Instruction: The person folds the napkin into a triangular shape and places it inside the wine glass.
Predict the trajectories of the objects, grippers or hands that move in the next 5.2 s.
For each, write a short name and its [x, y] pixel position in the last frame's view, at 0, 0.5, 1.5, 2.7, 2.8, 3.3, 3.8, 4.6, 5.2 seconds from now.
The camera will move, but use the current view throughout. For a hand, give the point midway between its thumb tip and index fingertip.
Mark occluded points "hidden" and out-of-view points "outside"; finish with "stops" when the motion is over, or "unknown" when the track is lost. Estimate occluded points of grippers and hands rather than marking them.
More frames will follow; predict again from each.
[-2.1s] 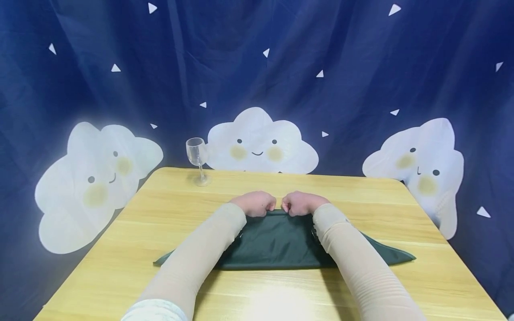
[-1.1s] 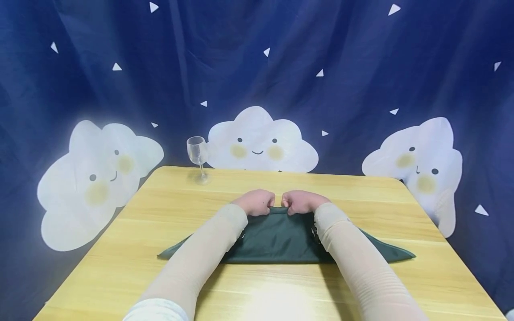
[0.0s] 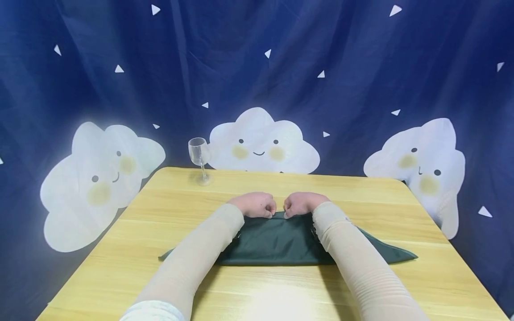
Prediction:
dark green cloth napkin: [279, 240] [280, 241] [281, 238] [282, 237] [282, 237] [283, 236] [282, 228] stops

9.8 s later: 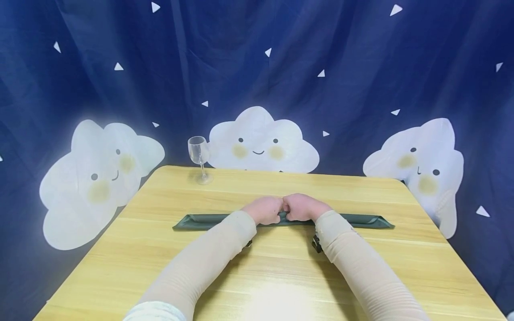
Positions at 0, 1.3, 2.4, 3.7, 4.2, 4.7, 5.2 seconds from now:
dark green cloth napkin: [284, 219] [285, 218] [286, 223] [299, 207] stops
left hand: [277, 217] [279, 217] [280, 224] [269, 235] [273, 224] [269, 217] [265, 208]
right hand: [288, 215] [287, 218] [291, 226] [280, 219] [281, 218] [283, 214] [285, 211]

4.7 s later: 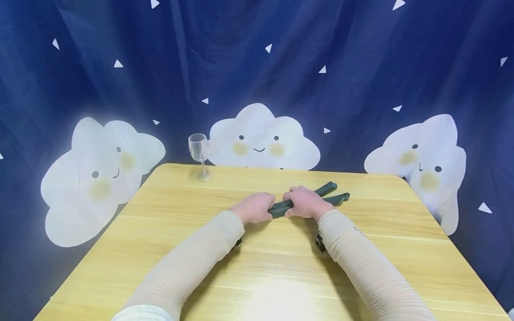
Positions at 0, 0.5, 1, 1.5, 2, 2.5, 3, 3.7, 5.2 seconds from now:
dark green cloth napkin: [300, 203] [302, 203] [303, 196] [299, 182] [308, 175] [314, 171] [325, 168] [334, 170] [339, 166]
clear wine glass: [200, 153] [200, 153] [200, 153] [200, 153] [200, 153] [200, 153] [200, 153] [200, 153] [235, 168]
left hand: [269, 215] [266, 205] [269, 195] [268, 179] [281, 175] [276, 179] [260, 165] [195, 146] [237, 155]
right hand: [284, 212] [286, 209] [287, 197] [275, 191] [296, 165] [295, 163] [304, 162] [313, 165] [314, 165]

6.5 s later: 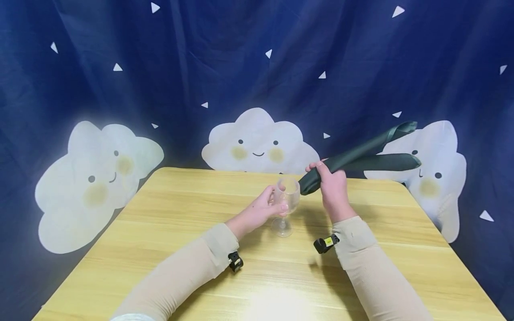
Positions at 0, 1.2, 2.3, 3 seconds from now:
dark green cloth napkin: [354, 160] [313, 139] [302, 149] [295, 162]
left hand: [285, 198] [285, 201] [282, 170] [277, 145]
right hand: [316, 162] [282, 164] [284, 170] [306, 158]

